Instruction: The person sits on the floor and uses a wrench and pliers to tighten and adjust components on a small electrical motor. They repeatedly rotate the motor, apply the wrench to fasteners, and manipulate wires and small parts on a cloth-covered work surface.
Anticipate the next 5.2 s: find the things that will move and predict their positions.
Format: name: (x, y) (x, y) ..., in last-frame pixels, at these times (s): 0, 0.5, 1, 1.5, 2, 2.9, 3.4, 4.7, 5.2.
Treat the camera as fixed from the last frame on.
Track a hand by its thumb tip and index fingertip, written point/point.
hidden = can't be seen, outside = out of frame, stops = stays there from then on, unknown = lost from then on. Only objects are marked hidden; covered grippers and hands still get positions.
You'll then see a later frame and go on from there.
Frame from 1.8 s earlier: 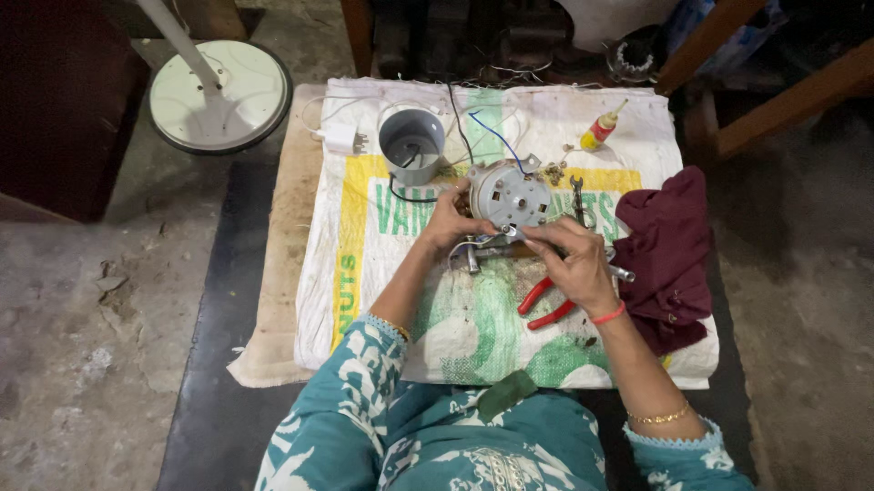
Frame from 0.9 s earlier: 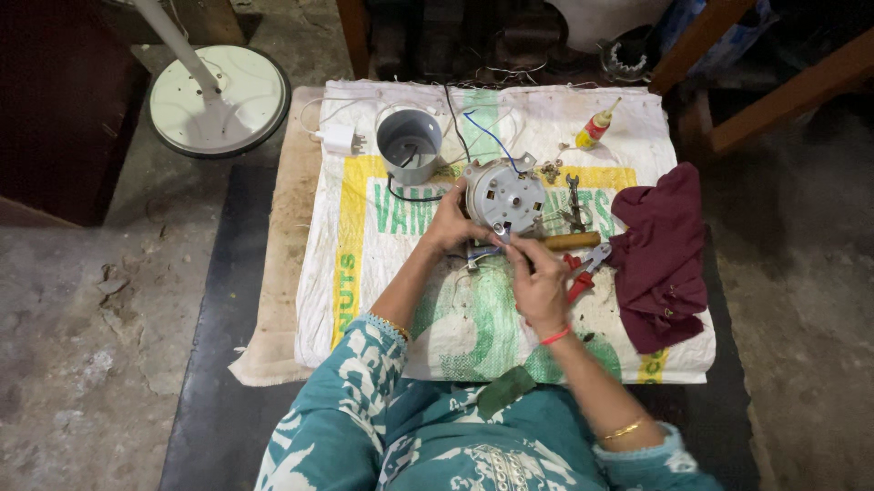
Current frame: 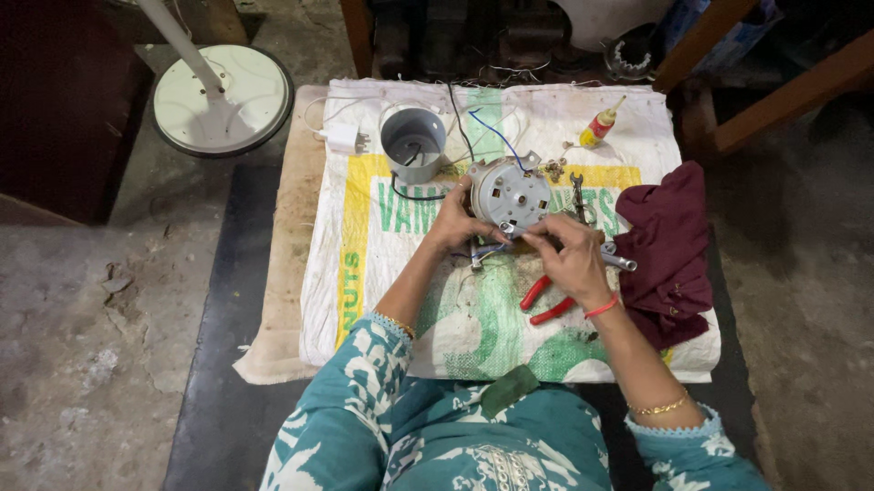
silver ring wrench: (571, 247) (556, 261) (522, 276) (567, 200) (566, 201) (512, 239) (557, 215) (572, 203) (552, 240)
right hand: (528, 237)/(535, 232) (521, 240)/(529, 239) (504, 249)/(506, 253) (523, 189)/(525, 182) (520, 189)/(520, 180) (494, 221)/(501, 197) (519, 197)/(518, 184) (539, 207)/(515, 189) (517, 217)/(514, 205)

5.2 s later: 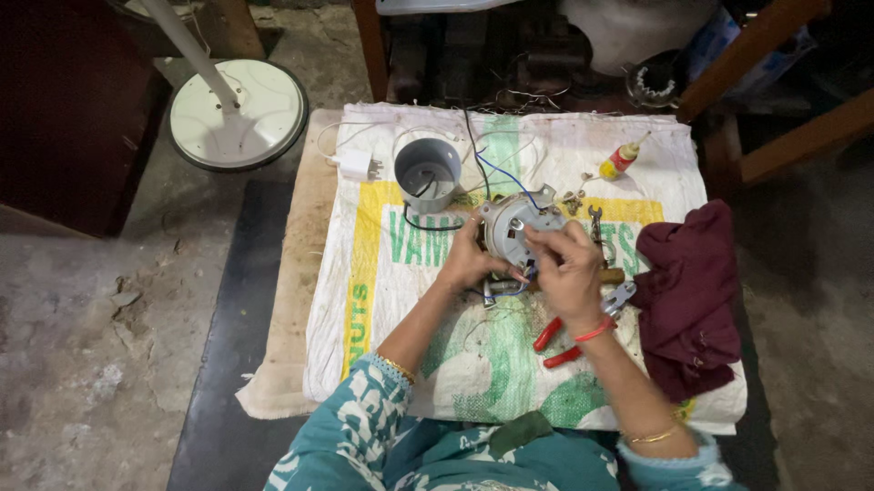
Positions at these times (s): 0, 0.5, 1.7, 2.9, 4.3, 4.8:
silver ring wrench: (567, 270) (518, 274) (625, 200) (631, 236) (516, 303) (639, 268)
right hand: (530, 245)/(528, 232) (509, 252)/(517, 229) (577, 210)/(574, 203) (585, 251)/(582, 240) (548, 259)/(538, 264) (593, 253)/(594, 248)

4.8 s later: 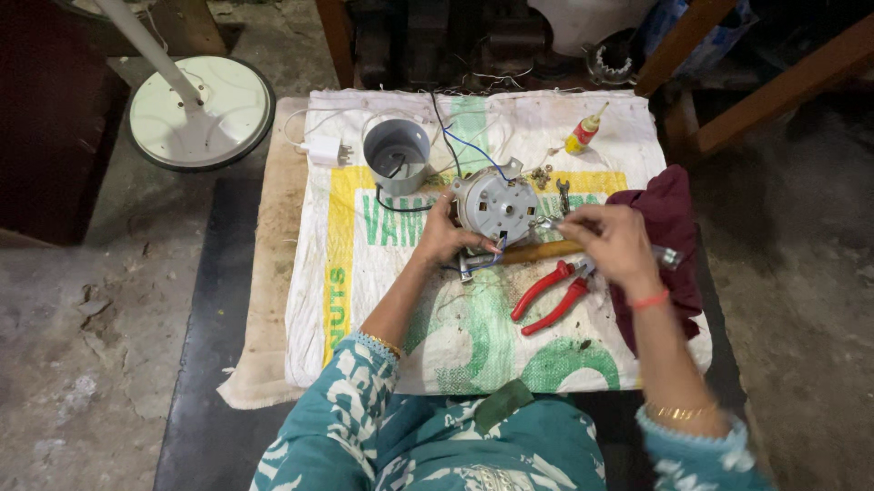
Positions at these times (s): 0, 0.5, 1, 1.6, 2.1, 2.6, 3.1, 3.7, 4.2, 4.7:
silver ring wrench: (609, 240) (589, 190) (592, 244) (600, 251) (565, 196) (548, 178) (569, 243) (522, 288) (580, 218) (547, 178)
right hand: (565, 229)/(566, 224) (550, 219)/(553, 209) (548, 234)/(551, 240) (571, 230)/(572, 234) (516, 233)/(520, 218) (511, 221)/(511, 211) (509, 241)/(531, 234) (498, 257)/(510, 264) (529, 236)/(533, 232) (512, 221)/(507, 212)

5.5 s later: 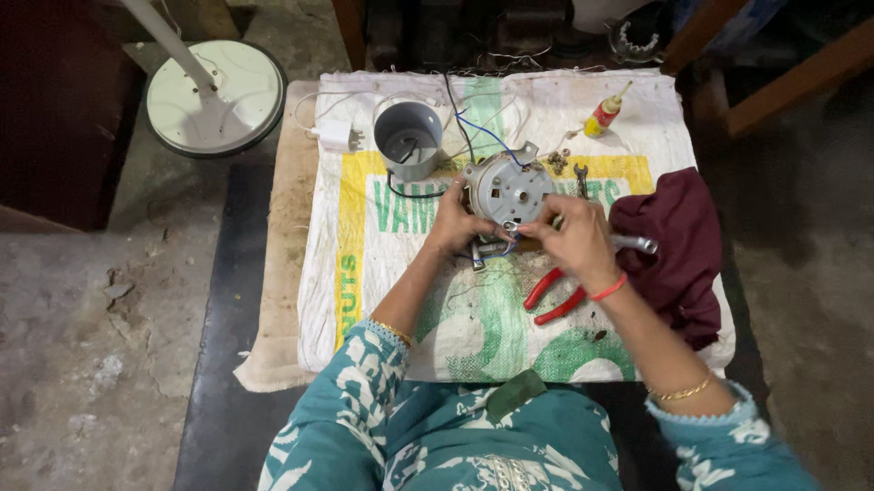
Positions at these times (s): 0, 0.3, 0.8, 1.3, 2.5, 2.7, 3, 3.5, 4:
silver ring wrench: (582, 236) (551, 266) (601, 216) (579, 174) (569, 183) (565, 208) (531, 237) (479, 249) (576, 205)
right hand: (522, 227)/(540, 225) (515, 235)/(530, 248) (558, 191)/(570, 195) (518, 184)/(534, 177) (540, 191)/(516, 180) (522, 197)/(511, 189) (505, 213)/(504, 202) (491, 227)/(502, 213) (547, 196)/(544, 182)

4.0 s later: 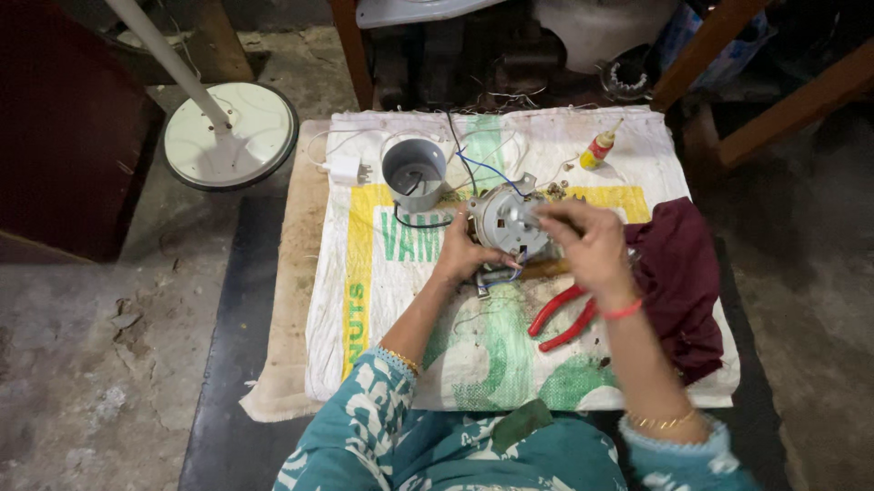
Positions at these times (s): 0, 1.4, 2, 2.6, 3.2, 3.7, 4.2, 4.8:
silver ring wrench: (576, 233) (545, 268) (476, 280) (574, 216) (574, 195) (574, 200) (574, 198) (576, 210)
right hand: (548, 225)/(545, 211) (513, 243)/(513, 233) (485, 257)/(487, 251) (545, 219)/(541, 211) (541, 209)/(534, 200) (539, 217)/(525, 210) (535, 218)/(523, 209) (532, 220)/(527, 213)

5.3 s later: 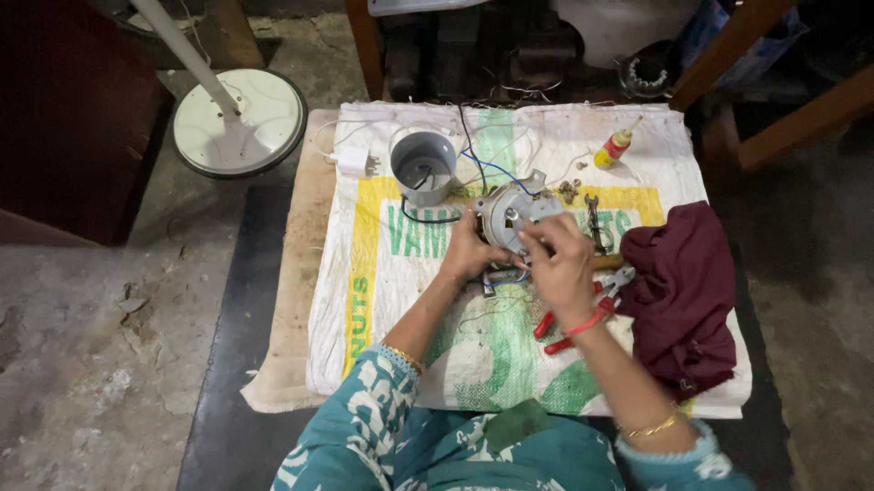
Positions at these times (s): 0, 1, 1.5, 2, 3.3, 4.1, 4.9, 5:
silver ring wrench: (563, 265) (592, 243) (579, 222) (577, 215) (570, 248) (486, 275) (623, 220) (622, 217)
right hand: (525, 237)/(527, 228) (554, 223)/(552, 219) (560, 223)/(553, 212) (559, 223)/(541, 208) (541, 237)/(532, 224) (477, 277)/(485, 252) (593, 229)/(598, 227) (596, 229)/(601, 225)

